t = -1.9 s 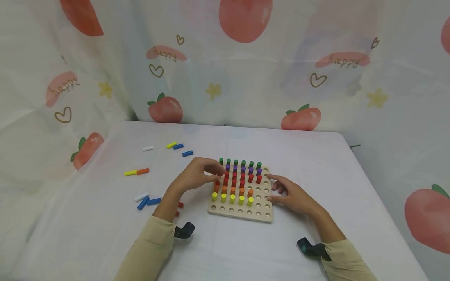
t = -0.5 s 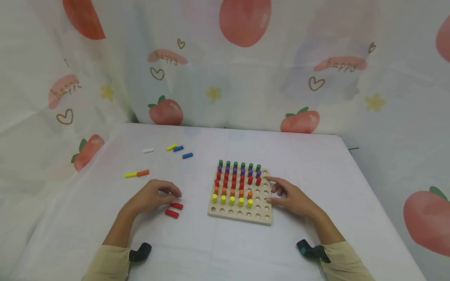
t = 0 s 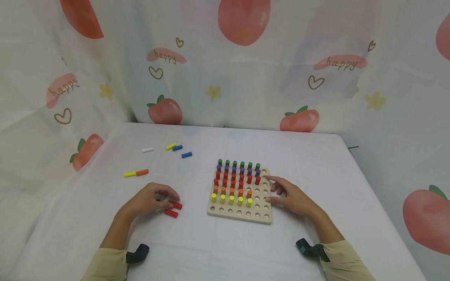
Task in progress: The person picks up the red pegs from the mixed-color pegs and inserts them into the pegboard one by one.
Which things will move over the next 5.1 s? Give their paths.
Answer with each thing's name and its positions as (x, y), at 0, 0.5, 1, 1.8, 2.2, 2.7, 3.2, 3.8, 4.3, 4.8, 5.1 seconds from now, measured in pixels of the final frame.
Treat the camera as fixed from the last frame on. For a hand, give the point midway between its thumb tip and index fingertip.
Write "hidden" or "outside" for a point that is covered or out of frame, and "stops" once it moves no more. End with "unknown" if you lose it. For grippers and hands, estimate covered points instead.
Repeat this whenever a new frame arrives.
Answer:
red peg: (176, 205) (176, 203) (175, 198) (179, 194) (189, 188) (202, 180) (216, 178) (232, 177) (243, 179) (249, 182) (248, 184)
left hand: (185, 202) (184, 202) (185, 196) (189, 193) (199, 186) (212, 179) (225, 176) (241, 175) (255, 178) (260, 182) (260, 184)

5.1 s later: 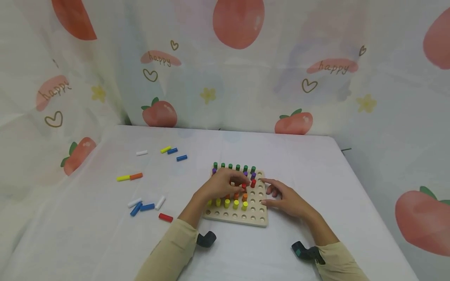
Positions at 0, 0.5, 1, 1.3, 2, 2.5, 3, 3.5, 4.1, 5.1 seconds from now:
left hand: (255, 186) (255, 187) (256, 187) (257, 187) (256, 187) (256, 187) (256, 187) (250, 188) (237, 187) (211, 189)

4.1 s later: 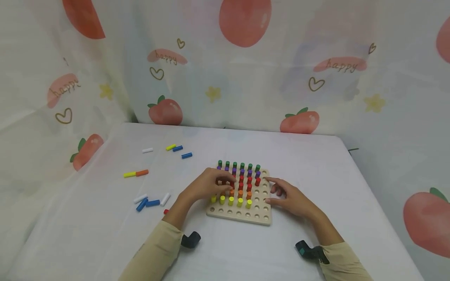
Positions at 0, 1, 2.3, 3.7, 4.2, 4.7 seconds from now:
red peg: (167, 212) (167, 212) (169, 213) (172, 203) (171, 203) (174, 200)
left hand: (241, 185) (215, 187) (177, 210) (184, 198) (181, 202) (184, 198)

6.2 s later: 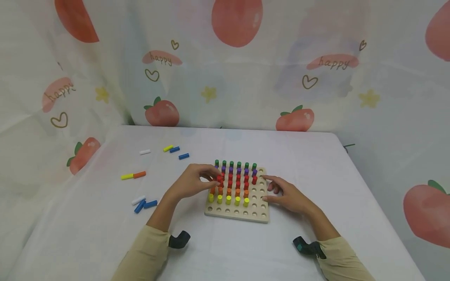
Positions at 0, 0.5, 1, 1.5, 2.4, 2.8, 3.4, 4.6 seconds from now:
red peg: (220, 180) (229, 177) (240, 177) (253, 179) (259, 184) (257, 183) (255, 184) hidden
left hand: (229, 179) (238, 178) (250, 177) (261, 178) (267, 184) stops

